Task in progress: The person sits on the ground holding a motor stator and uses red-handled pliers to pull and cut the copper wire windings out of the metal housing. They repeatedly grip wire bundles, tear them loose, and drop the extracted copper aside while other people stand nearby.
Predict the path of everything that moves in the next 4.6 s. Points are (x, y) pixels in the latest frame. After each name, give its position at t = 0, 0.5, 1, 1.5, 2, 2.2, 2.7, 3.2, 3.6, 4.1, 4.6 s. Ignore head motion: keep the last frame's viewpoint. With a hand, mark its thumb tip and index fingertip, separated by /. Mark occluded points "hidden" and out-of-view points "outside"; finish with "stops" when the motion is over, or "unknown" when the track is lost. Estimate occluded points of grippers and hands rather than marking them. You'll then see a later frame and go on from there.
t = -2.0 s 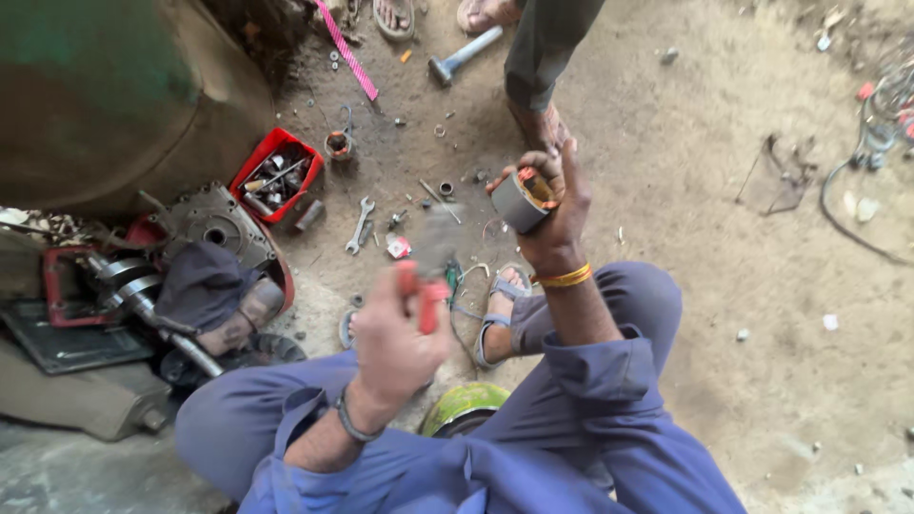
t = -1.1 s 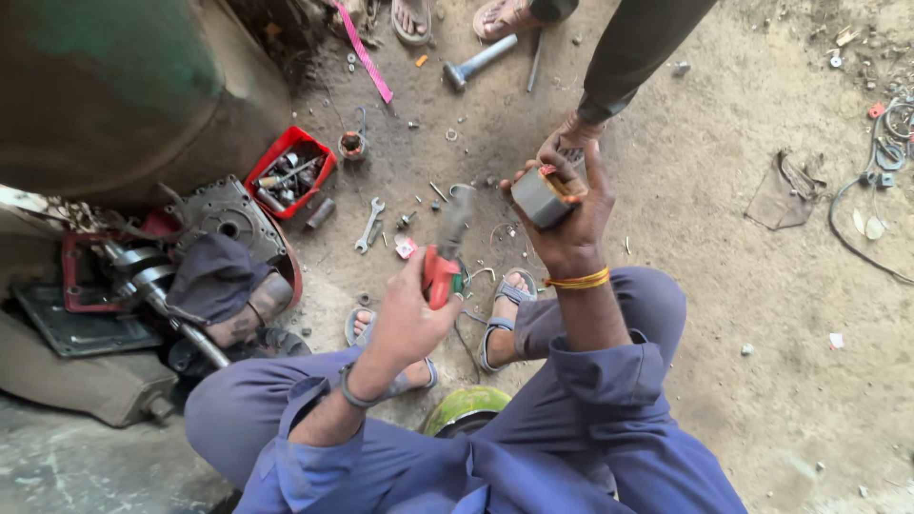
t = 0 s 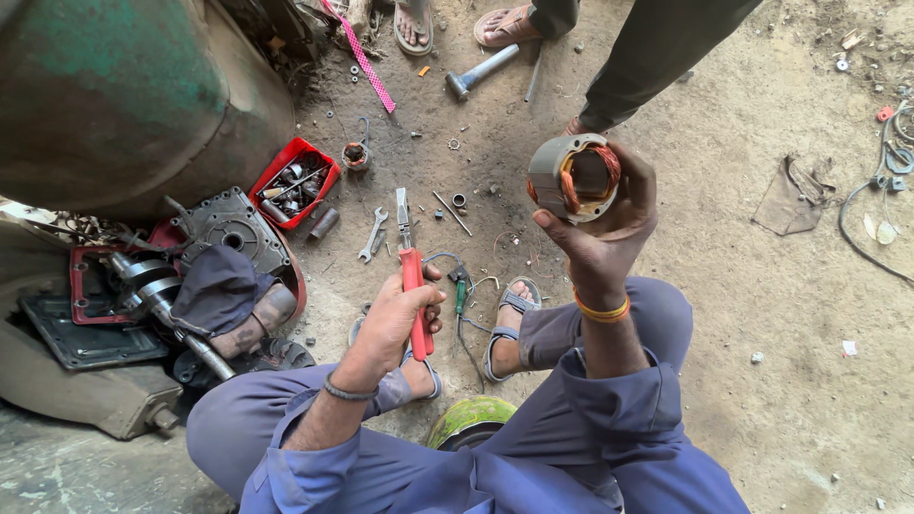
motor stator with copper windings: (574, 178) (594, 155) (557, 181) (540, 192) (565, 184) (557, 193) (546, 206) (533, 214) (520, 198) (537, 184) (543, 180)
red-handled pliers: (411, 271) (412, 269) (419, 265) (425, 262) (459, 260) (459, 264) (474, 285) (469, 285) (462, 276) (453, 263) (466, 278)
left hand: (441, 295)/(436, 277) (440, 293)/(437, 277) (444, 284)/(438, 269) (444, 259)/(450, 273) (462, 297)/(451, 275) (446, 311)/(473, 289) (455, 322)/(485, 287) (465, 327)/(475, 291) (456, 311)/(470, 300) (458, 305)/(471, 291) (459, 320)/(480, 304)
right hand: (533, 217)/(608, 151) (646, 172)/(579, 139) (596, 153)/(557, 147) (587, 155)/(527, 164) (608, 148)/(551, 172) (604, 150)/(540, 181) (586, 169)/(539, 170) (558, 178)/(526, 179) (501, 220)/(522, 166) (506, 211)/(574, 155) (556, 198)/(569, 147)

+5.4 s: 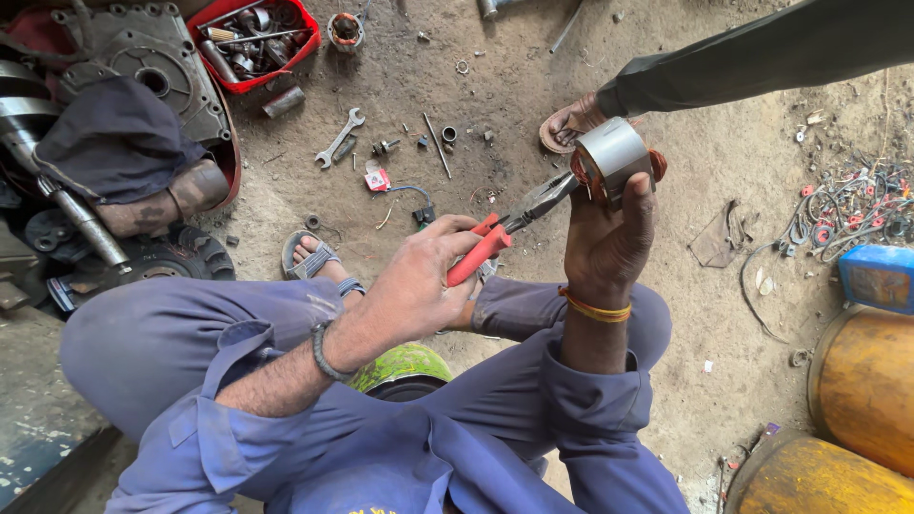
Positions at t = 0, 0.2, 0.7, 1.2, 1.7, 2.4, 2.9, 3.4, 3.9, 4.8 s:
motor stator with copper windings: (614, 160) (611, 160) (642, 152) (709, 163) (622, 163) (651, 173) (596, 187) (571, 179) (739, 190) (580, 175)
red-handled pliers: (493, 238) (489, 237) (486, 246) (458, 277) (488, 248) (489, 257) (481, 235) (479, 235) (490, 338) (465, 253)
left hand: (475, 277)/(498, 240) (471, 276)/(498, 238) (468, 282)/(478, 254) (430, 305)/(455, 276) (452, 291)/(480, 257) (487, 316)/(487, 278) (463, 272)/(468, 245) (483, 275)/(475, 219) (456, 370)/(492, 332) (462, 285)/(460, 220)
right hand: (646, 185)/(636, 147) (644, 186)/(630, 143) (680, 174)/(670, 142) (749, 189)/(747, 159) (663, 185)/(662, 151) (711, 175)/(690, 157) (665, 172)/(593, 147) (627, 167)/(568, 147) (805, 174)/(746, 159) (628, 168)/(577, 156)

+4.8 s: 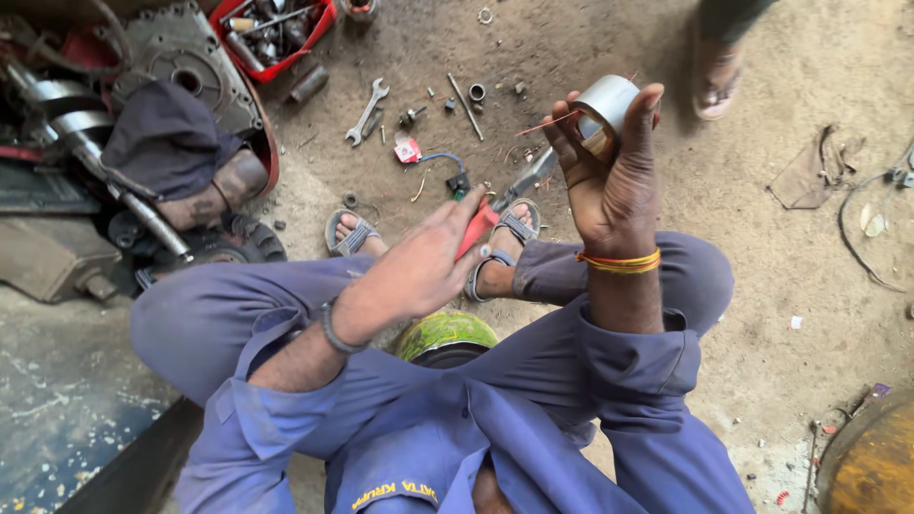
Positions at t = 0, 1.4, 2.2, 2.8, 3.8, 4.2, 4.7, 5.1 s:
motor stator with copper windings: (606, 116) (612, 116) (718, 120) (610, 132) (613, 129) (592, 134) (605, 134) (544, 152)
red-handled pliers: (486, 217) (512, 227) (426, 237) (487, 229) (478, 254) (524, 235) (508, 242) (508, 242)
left hand: (485, 250)/(479, 182) (505, 259)/(492, 219) (418, 255)/(409, 253) (483, 266)/(478, 202) (486, 270)/(468, 271) (526, 247)/(537, 212) (511, 225)/(500, 215) (510, 197)/(506, 162)
right hand: (660, 99)/(602, 94) (634, 97)/(624, 91) (777, 96)/(732, 89) (610, 114)/(617, 100) (661, 104)/(609, 107) (614, 111)/(585, 115) (634, 108)/(602, 111) (541, 145)/(541, 125)

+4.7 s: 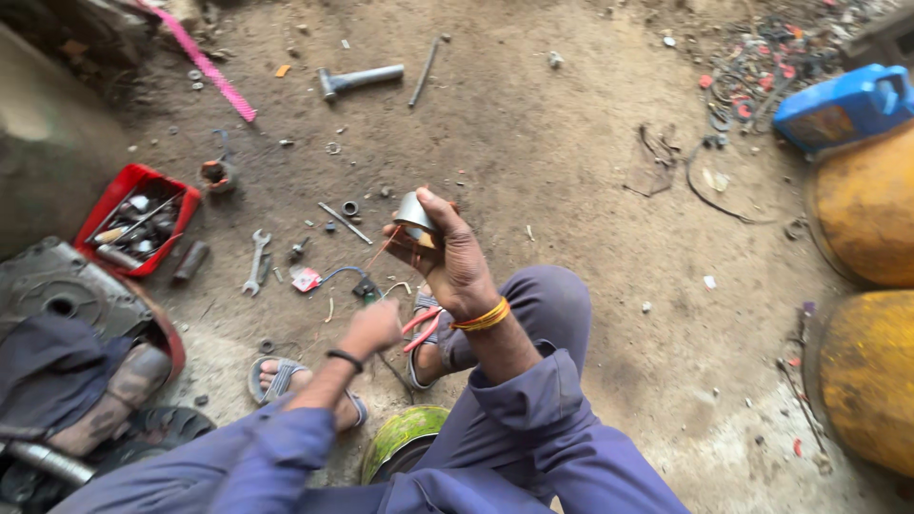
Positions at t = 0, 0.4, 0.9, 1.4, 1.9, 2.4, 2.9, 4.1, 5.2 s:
motor stator with copper windings: (418, 221) (380, 253) (385, 244) (372, 257) (367, 259) (466, 217) (555, 179) (471, 212) (437, 226)
red-handled pliers: (426, 323) (426, 323) (426, 323) (426, 323) (426, 323) (426, 323) (421, 318) (388, 311) (394, 318)
left hand: (411, 311)/(401, 306) (367, 300)/(355, 272) (329, 293)/(344, 313) (339, 294)/(338, 280) (329, 290)/(335, 284) (363, 327)/(350, 313) (412, 324)/(395, 290) (393, 332)/(408, 323) (398, 348)/(416, 357)
right hand: (427, 197)/(412, 205) (370, 251)/(371, 231) (398, 214)/(372, 230) (378, 233)/(370, 239) (380, 224)/(358, 239) (601, 185)/(544, 191) (596, 171)/(545, 168) (500, 171)/(466, 173) (459, 200)/(436, 184)

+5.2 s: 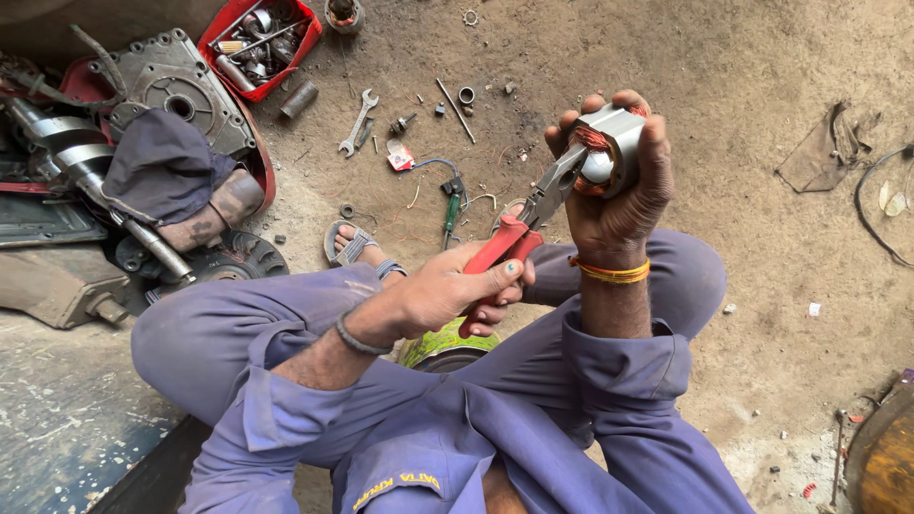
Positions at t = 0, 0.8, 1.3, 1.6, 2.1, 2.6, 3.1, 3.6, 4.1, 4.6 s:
motor stator with copper windings: (608, 148) (712, 139) (602, 152) (544, 157) (535, 162) (557, 158) (578, 175) (721, 127) (612, 131) (576, 173)
red-handled pliers: (517, 236) (421, 257) (472, 263) (458, 240) (443, 245) (470, 259) (481, 271) (396, 405) (432, 265) (465, 245)
left hand: (514, 268)/(524, 283) (420, 277)/(411, 263) (473, 282)/(489, 255) (468, 278)/(488, 237) (475, 272)/(498, 264) (469, 285)/(462, 244) (474, 308)/(481, 299) (420, 397)/(425, 381) (442, 280)/(440, 269) (448, 279)/(472, 250)
right hand: (655, 125)/(628, 96) (779, 104)/(739, 94) (645, 116)/(627, 99) (577, 127)/(560, 116) (560, 129)/(548, 107) (576, 117)/(562, 118) (613, 153)/(571, 112) (786, 83)/(748, 88) (668, 90)/(628, 83) (636, 141)/(587, 129)

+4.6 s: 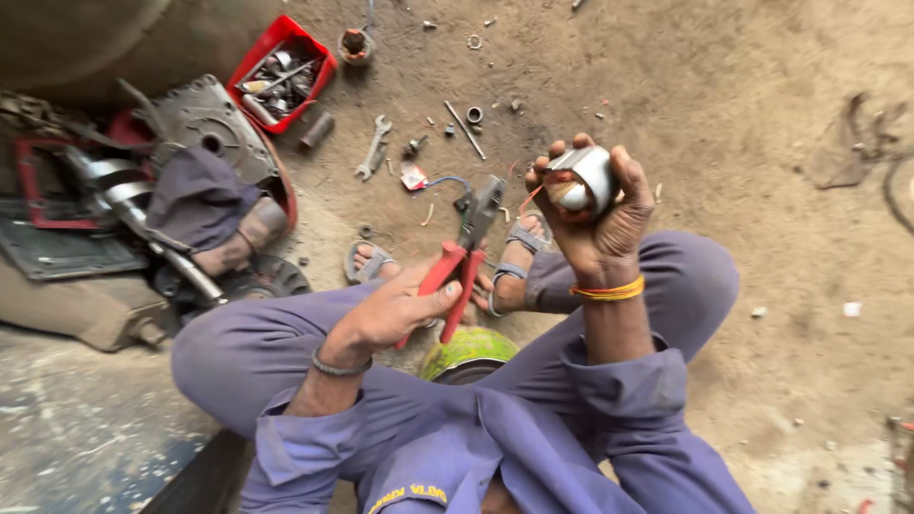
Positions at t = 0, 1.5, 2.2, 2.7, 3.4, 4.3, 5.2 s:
motor stator with copper windings: (577, 184) (562, 202) (542, 203) (541, 222) (527, 199) (561, 187) (574, 195)
red-handled pliers: (460, 257) (519, 279) (490, 265) (480, 264) (474, 259) (519, 288) (524, 284)
left hand: (457, 292)/(481, 263) (513, 296)/(505, 264) (476, 288)/(477, 250) (456, 277)/(463, 242) (461, 274)/(459, 239) (524, 326)/(533, 309) (529, 327)/(536, 306)
right hand: (632, 151)/(584, 142) (599, 168)/(563, 161) (558, 192)/(526, 175) (537, 194)/(517, 197) (532, 169)/(510, 164) (600, 148)/(546, 145) (617, 148)/(595, 157)

